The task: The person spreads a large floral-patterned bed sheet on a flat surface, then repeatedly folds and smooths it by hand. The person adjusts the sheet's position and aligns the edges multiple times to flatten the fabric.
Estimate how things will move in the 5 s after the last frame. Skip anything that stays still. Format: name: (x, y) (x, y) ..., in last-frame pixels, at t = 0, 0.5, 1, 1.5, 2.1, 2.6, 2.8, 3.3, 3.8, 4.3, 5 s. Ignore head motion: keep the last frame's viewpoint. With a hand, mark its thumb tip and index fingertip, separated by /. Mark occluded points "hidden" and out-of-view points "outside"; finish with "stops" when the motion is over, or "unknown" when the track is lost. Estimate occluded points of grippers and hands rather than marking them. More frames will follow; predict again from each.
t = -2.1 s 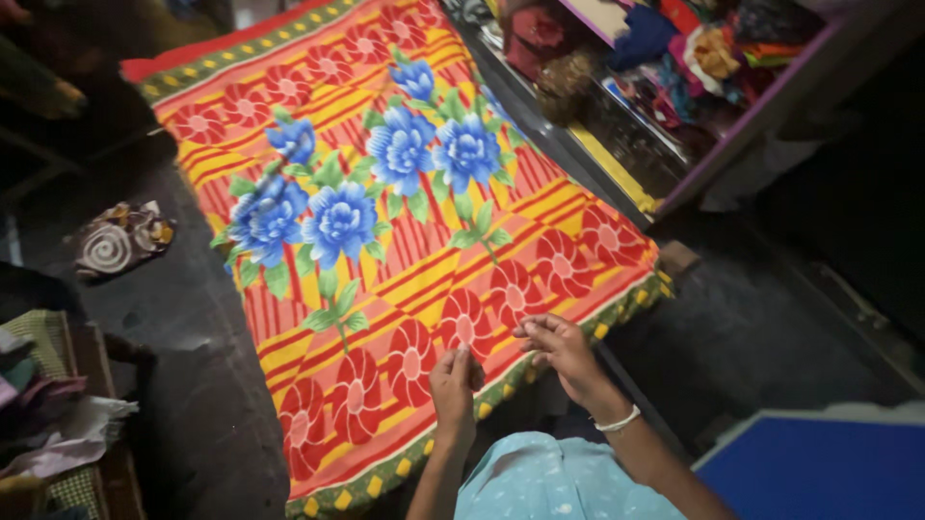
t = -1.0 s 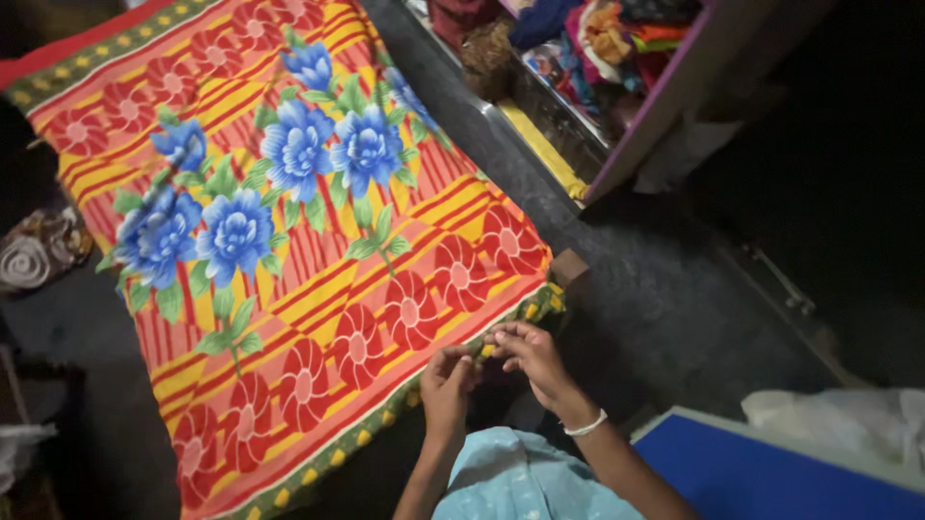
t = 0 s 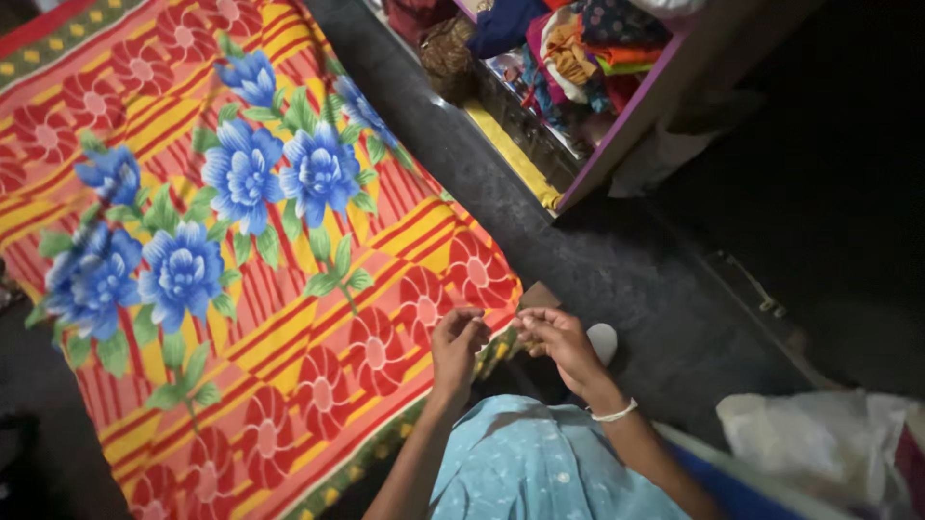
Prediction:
orange floral bed sheet: (238, 253) (238, 253) (238, 253) (238, 253) (238, 253) (238, 253) (238, 253) (238, 253) (238, 253) (306, 244) (346, 243)
left hand: (477, 320)/(481, 315) (589, 288)/(591, 285) (550, 293)/(550, 289) (500, 287)/(500, 282) (502, 240)/(510, 238) (540, 284)/(535, 279) (540, 286)/(536, 282) (486, 242)/(487, 237) (487, 237)/(486, 234) (494, 274)/(502, 277) (505, 288)/(512, 292)
right hand: (531, 319)/(521, 318) (607, 269)/(596, 270) (566, 262)/(556, 264) (511, 252)/(506, 259) (445, 172)/(445, 181) (500, 222)/(500, 230) (497, 223)/(499, 230) (423, 189)/(427, 195) (388, 180)/(394, 187) (428, 205)/(432, 208) (430, 216)/(437, 215)

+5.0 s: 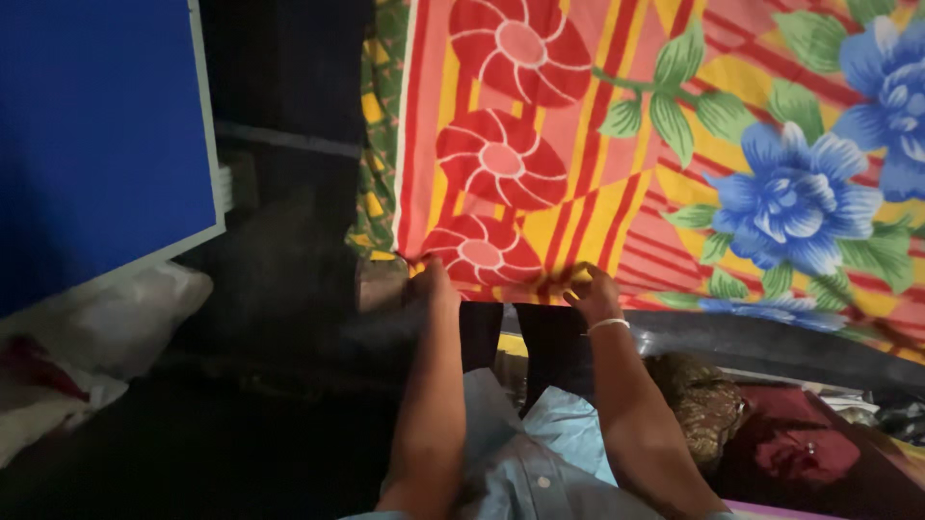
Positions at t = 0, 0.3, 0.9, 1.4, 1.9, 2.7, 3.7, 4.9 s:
orange floral bed sheet: (679, 144) (668, 150) (666, 159) (671, 161) (670, 163) (658, 168) (766, 128) (742, 161)
left hand: (440, 253)/(431, 252) (435, 237)/(427, 236) (425, 257)/(415, 244) (425, 241)/(428, 240) (420, 246)/(419, 251) (427, 242)/(419, 240) (630, 287)/(626, 287) (633, 278)/(634, 286)
right hand: (590, 260)/(583, 264) (586, 265)/(582, 266) (610, 274)/(610, 254) (639, 263)/(623, 254) (636, 262)/(638, 264) (635, 266)/(635, 278) (733, 279)/(727, 287) (748, 302)/(745, 292)

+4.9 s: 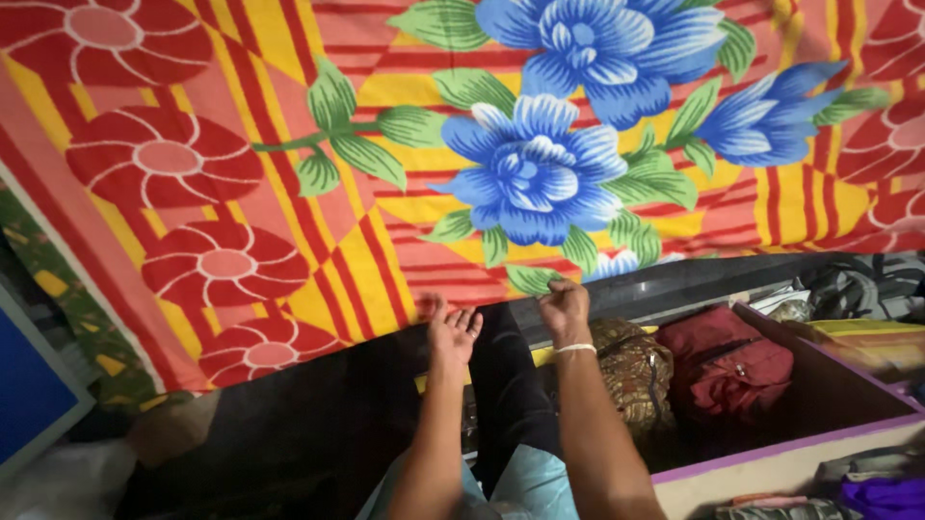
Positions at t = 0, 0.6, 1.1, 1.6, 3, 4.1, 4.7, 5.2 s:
orange floral bed sheet: (491, 144) (491, 151) (492, 157) (499, 154) (456, 154) (402, 160) (386, 157) (373, 149)
left hand: (440, 302)/(452, 305) (453, 306)/(447, 300) (451, 305)/(458, 317) (471, 285)/(484, 300) (469, 297)/(420, 270) (322, 279)/(274, 274) (242, 224)/(194, 218) (301, 157)/(268, 127)
right hand: (555, 279)/(551, 269) (635, 237)/(623, 233) (643, 248)/(637, 249) (629, 238)/(625, 237) (558, 245)/(602, 217) (429, 219)/(448, 180) (478, 145)/(509, 109) (328, 153)/(325, 113)

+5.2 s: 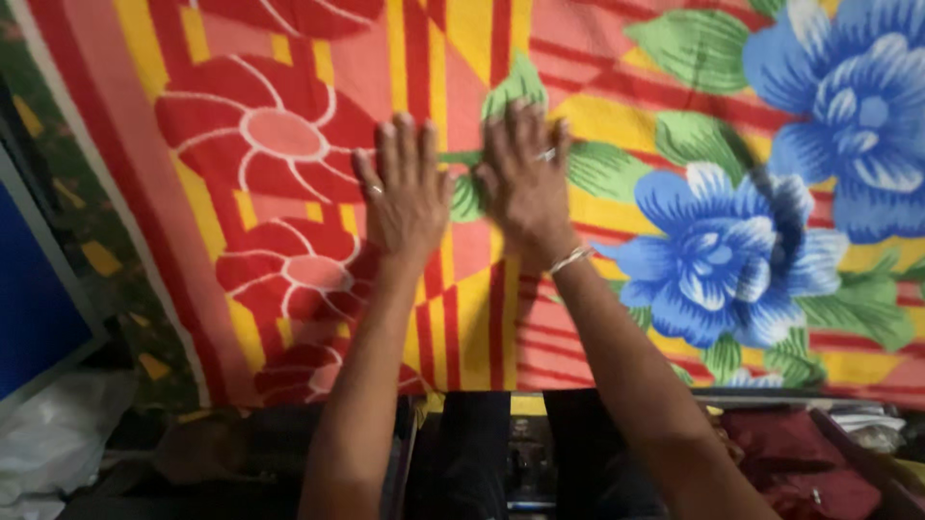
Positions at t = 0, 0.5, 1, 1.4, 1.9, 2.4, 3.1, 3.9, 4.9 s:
orange floral bed sheet: (549, 188) (546, 157) (525, 163) (539, 161) (565, 166) (571, 160) (637, 165) (658, 188) (642, 196)
left hand: (452, 170)/(423, 122) (341, 117)/(279, 74) (300, 37)/outside (294, 34)/outside (294, 41)/outside (490, 209)/(449, 159) (497, 210)/(451, 168) (587, 284)/(557, 242) (584, 362)/(544, 316)
right hand: (486, 174)/(502, 123) (680, 93)/(741, 47) (653, 20)/outside (624, 87)/(672, 31) (748, 137)/(818, 108) (844, 130)/(914, 114) (792, 128)/(845, 84) (660, 266)/(695, 226) (746, 329)/(791, 310)

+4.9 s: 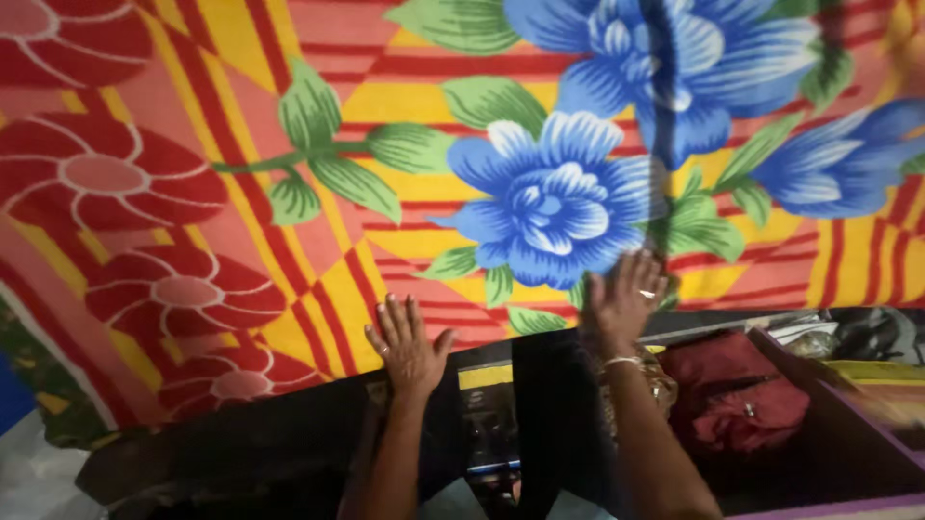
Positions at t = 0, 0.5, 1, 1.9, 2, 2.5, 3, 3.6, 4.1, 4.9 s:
orange floral bed sheet: (470, 166) (503, 149) (527, 140) (596, 51) (615, 69) (684, 96) (695, 102) (670, 139) (671, 141) (664, 139)
left hand: (453, 328)/(406, 294) (453, 341)/(417, 296) (455, 341)/(417, 295) (462, 342)/(431, 304) (491, 340)/(478, 302) (624, 313)/(626, 302) (617, 313)/(617, 310) (660, 286)/(661, 303) (662, 296)/(662, 297) (621, 299)/(623, 311)
right hand: (591, 270)/(630, 243) (616, 275)/(650, 248) (618, 277)/(656, 247) (610, 299)/(655, 249) (646, 296)/(664, 261) (884, 266)/(883, 272) (920, 281)/(919, 289) (879, 270)/(862, 273) (879, 276)/(878, 273) (838, 284)/(840, 290)

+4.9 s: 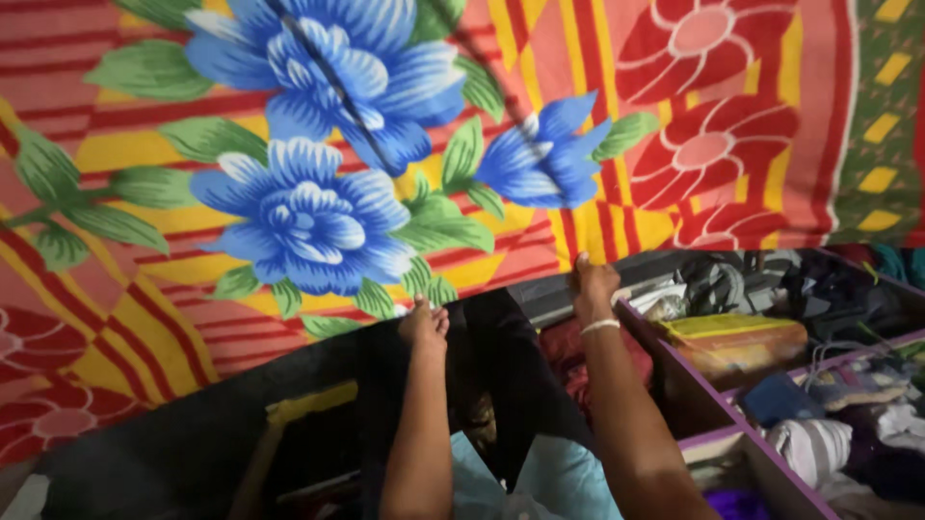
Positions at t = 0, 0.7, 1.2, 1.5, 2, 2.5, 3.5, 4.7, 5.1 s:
orange floral bed sheet: (412, 144) (383, 148) (366, 141) (367, 141) (359, 140) (361, 137) (325, 134) (324, 141) (305, 118)
left hand: (420, 292)/(428, 302) (447, 287)/(370, 271) (439, 285)/(368, 269) (440, 286)/(371, 268) (441, 286)/(370, 270) (439, 283)/(369, 267) (436, 285)/(366, 268) (216, 63)/(165, 30) (153, 38)/(76, 1)
right hand: (580, 251)/(582, 256) (543, 108)/(579, 70) (588, 73)/(613, 35) (384, 109)/(392, 50) outside (489, 35)/outside (461, 19)/outside unknown

